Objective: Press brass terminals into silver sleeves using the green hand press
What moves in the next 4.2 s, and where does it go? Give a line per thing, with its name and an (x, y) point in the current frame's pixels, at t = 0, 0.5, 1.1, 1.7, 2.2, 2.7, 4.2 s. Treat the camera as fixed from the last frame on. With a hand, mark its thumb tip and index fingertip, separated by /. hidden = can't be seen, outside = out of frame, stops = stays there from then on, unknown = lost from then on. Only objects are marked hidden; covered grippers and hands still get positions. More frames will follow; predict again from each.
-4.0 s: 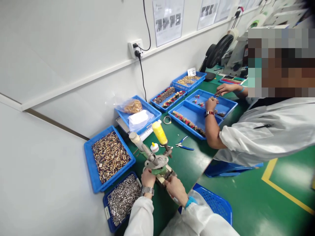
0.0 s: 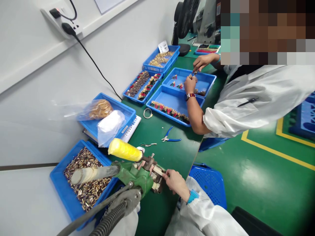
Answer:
right hand: (164, 174)/(165, 179) (165, 173)/(166, 179) (164, 174)/(166, 176) (167, 177)/(170, 179) (170, 175)/(169, 172) (171, 173)/(169, 176) (169, 181)/(167, 183)

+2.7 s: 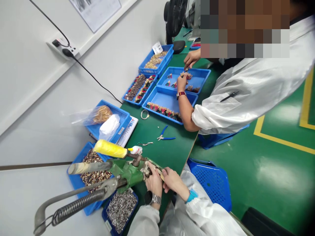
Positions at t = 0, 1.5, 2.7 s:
right hand: (163, 170)/(162, 173) (161, 177)/(160, 179) (162, 174)/(165, 176)

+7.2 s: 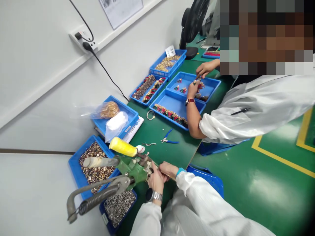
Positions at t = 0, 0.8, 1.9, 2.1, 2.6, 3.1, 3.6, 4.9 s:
roll of beige masking tape: hidden (164, 175) hidden hidden hidden hidden (177, 181) (170, 203)
left hand: (159, 170)/(152, 163) (158, 170)/(149, 164) (159, 170)/(149, 161) (160, 170)/(150, 161) (160, 170)/(152, 162) (159, 170)/(152, 161) (164, 183)/(160, 172) (164, 192)/(169, 193)

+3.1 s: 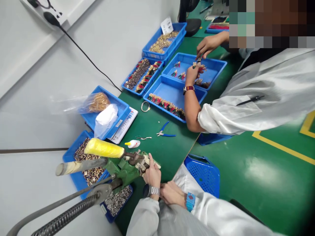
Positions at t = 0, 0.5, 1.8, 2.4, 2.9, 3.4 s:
roll of beige masking tape: hidden (172, 175) (164, 199) (158, 199) (169, 167) hidden
left hand: (154, 164)/(147, 155) (159, 177)/(156, 166) (158, 188)/(163, 188) (148, 193)/(153, 193) (137, 194)/(141, 192) (140, 186)/(141, 188)
right hand: (161, 192)/(163, 194) (161, 163)/(163, 153) (161, 186)/(158, 182) (155, 193)/(154, 185) (159, 168)/(163, 167) (156, 163)/(159, 159)

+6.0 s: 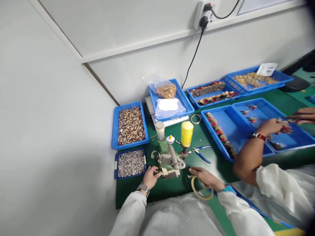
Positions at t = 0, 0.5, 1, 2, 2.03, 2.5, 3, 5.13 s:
roll of beige masking tape: (202, 187) (182, 190) (182, 190) (182, 190) (182, 190) (182, 190) (182, 190) hidden
left hand: (158, 174)/(158, 171) (156, 172)/(159, 172) (156, 175)/(159, 173) (158, 174)/(157, 172) (158, 174)/(157, 172) (157, 173)/(157, 174) (150, 180)/(153, 182) (159, 174)/(158, 178)
right hand: (190, 170)/(189, 170) (170, 188)/(159, 175) (169, 190)/(160, 177) (170, 189)/(162, 180) (169, 188)/(162, 180) (169, 190)/(163, 185) (169, 187)/(160, 177) unknown

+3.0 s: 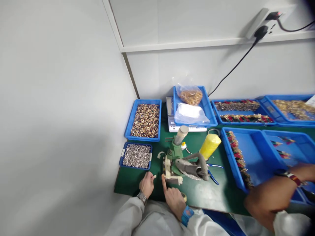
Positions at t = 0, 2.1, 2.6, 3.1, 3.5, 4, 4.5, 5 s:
roll of beige masking tape: (183, 197) hidden (189, 185) (193, 215) (186, 191) (186, 191) (185, 191) (183, 201)
left hand: (153, 177)/(154, 179) (162, 174)/(160, 177) (168, 176)/(164, 180) (164, 178)/(159, 183) (172, 176)/(165, 184) (169, 176)/(165, 182) (171, 176)/(164, 183) (167, 179)/(163, 185)

